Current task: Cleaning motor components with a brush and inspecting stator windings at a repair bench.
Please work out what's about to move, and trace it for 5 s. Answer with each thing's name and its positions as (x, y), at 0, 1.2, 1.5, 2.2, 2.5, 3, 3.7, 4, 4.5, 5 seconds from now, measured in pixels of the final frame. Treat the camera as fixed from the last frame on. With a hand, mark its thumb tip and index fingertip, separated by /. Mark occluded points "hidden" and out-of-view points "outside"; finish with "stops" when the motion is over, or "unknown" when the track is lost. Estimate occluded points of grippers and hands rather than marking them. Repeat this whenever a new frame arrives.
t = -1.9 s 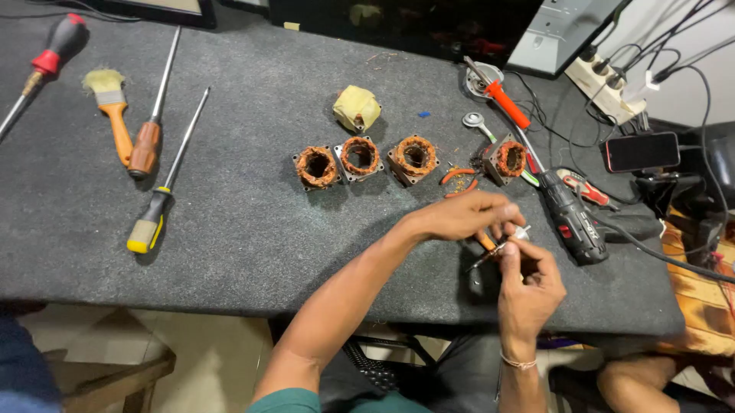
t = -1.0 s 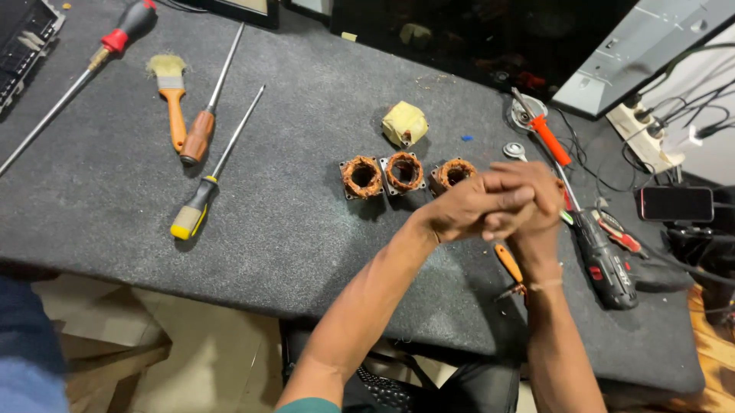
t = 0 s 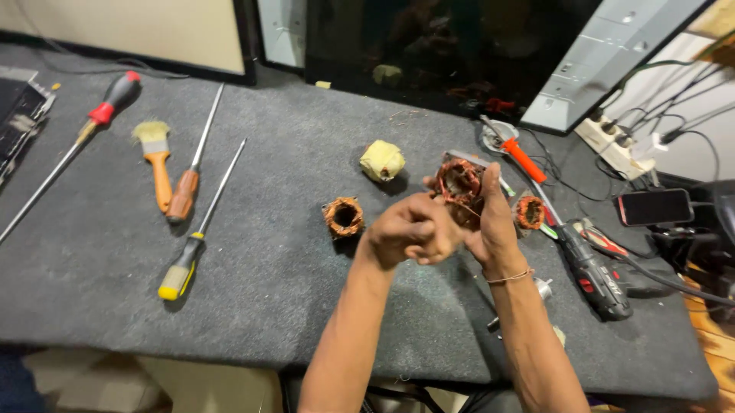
copper-wound motor stator: (461, 184) (520, 200) (519, 200) (516, 203) (516, 204) (527, 204) (538, 203) stops
left hand: (434, 230)/(446, 252) (495, 208)/(504, 215) (507, 218)/(516, 221) (509, 226)/(494, 240) (509, 226)/(495, 242) (506, 227)/(497, 250) (498, 222)/(490, 243) stops
right hand: (496, 164)/(444, 163) (533, 192)/(515, 180) (537, 196)/(517, 177) (529, 206)/(514, 180) (529, 199)/(513, 181) (550, 193)/(531, 180) (562, 193)/(543, 180) (559, 194)/(542, 180) (565, 194)/(548, 181) (565, 200)/(549, 181)

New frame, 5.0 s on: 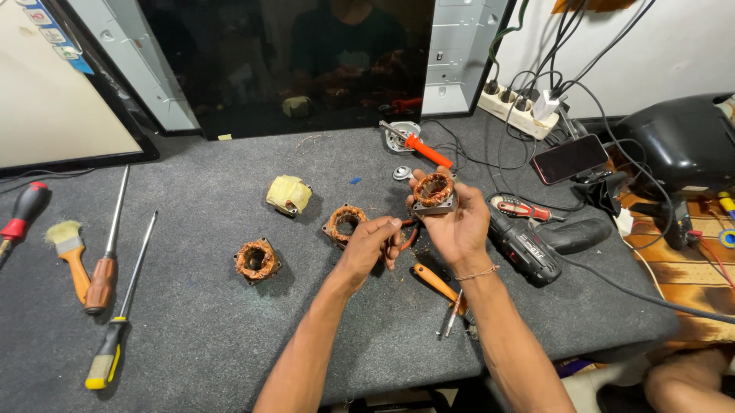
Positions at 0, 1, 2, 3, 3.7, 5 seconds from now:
copper-wound motor stator: (434, 194) (432, 194) (429, 196) stops
left hand: (400, 221)/(399, 241) (413, 233)/(409, 253) (415, 238)/(415, 258) (418, 243)/(419, 261) (417, 246)/(419, 262) (407, 229)/(413, 247)
right hand: (456, 184)/(440, 170) (449, 183)/(437, 170) (446, 181)/(431, 172) (441, 185)/(424, 176) (439, 187)/(422, 177) (443, 182)/(429, 173)

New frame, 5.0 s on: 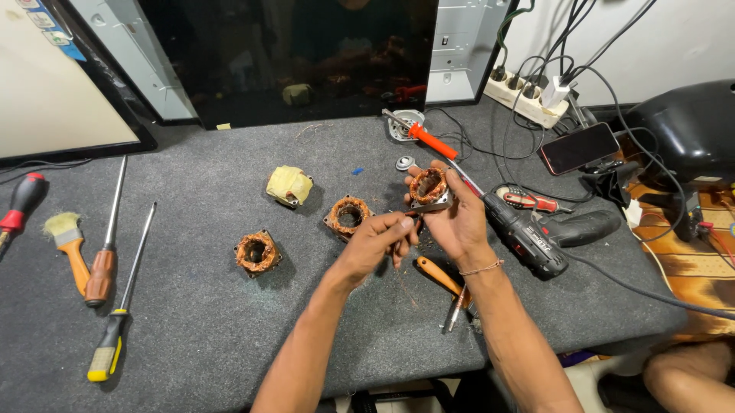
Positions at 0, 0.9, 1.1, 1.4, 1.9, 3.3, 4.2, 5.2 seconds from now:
left hand: (411, 221)/(417, 239) (421, 227)/(426, 238) (419, 227)/(425, 238) (412, 219)/(418, 235) (405, 209)/(415, 228) (409, 215)/(416, 231) (403, 206)/(414, 216) (415, 214)/(419, 232)
right hand: (448, 173)/(433, 164) (442, 179)/(428, 166) (437, 185)/(428, 166) (440, 183)/(428, 165) (442, 180)/(427, 165) (442, 180)/(426, 167) (442, 180)/(426, 168) (437, 183)/(422, 171)

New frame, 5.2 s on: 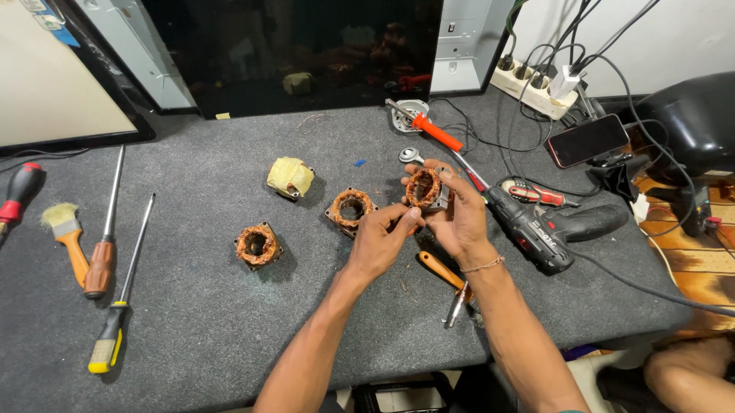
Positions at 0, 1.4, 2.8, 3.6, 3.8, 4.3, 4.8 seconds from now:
right hand: (442, 175)/(426, 163) (442, 177)/(427, 164) (435, 180)/(422, 167) (421, 198)/(423, 169) (426, 201)/(424, 170) (420, 197)/(420, 168) (409, 201)/(413, 175)

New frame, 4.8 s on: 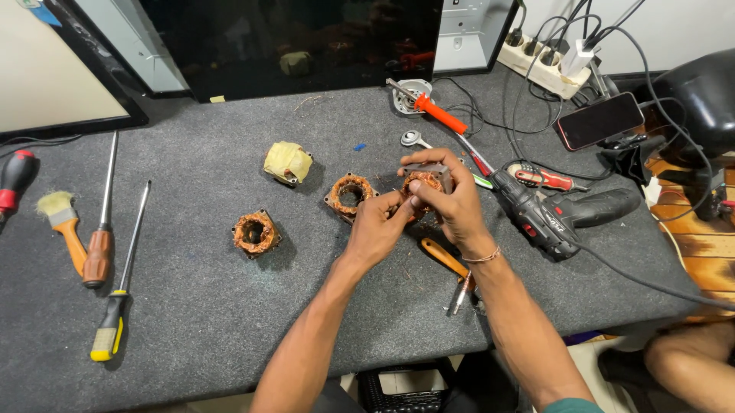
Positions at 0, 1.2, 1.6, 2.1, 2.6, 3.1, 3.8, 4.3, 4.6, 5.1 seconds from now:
left hand: (419, 198)/(415, 218) (416, 197)/(414, 220) (417, 195)/(416, 219) (414, 199)/(411, 223) (411, 202)/(404, 227) (413, 202)/(403, 229) (409, 204)/(402, 228) (404, 209)/(401, 230) (409, 208)/(401, 229) (414, 200)/(412, 225)
right hand: (409, 186)/(413, 159) (413, 183)/(417, 159) (412, 183)/(415, 158) (407, 188)/(410, 163) (404, 190)/(409, 163) (403, 191)/(409, 165) (404, 191)/(408, 167) (397, 197)/(402, 168) (400, 193)/(403, 168) (411, 181)/(412, 163)

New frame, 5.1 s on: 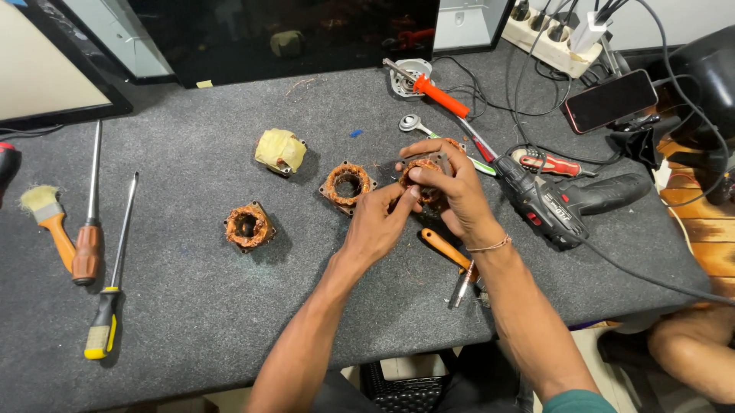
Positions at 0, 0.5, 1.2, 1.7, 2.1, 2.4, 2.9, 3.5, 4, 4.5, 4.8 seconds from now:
left hand: (413, 189)/(412, 215) (417, 186)/(425, 207) (422, 193)/(422, 189) (422, 193)/(418, 184) (420, 193)/(419, 189) (405, 179)/(409, 188) (408, 178)/(415, 203) (410, 180)/(412, 212) (410, 187)/(406, 212) (413, 188)/(404, 217) (415, 189)/(400, 216)
right hand: (411, 169)/(411, 150) (418, 165)/(416, 146) (417, 166)/(417, 148) (425, 163)/(423, 146) (425, 164)/(422, 145) (424, 164)/(421, 146) (421, 164)/(419, 149) (414, 174)/(411, 157) (414, 175)/(412, 160) stops

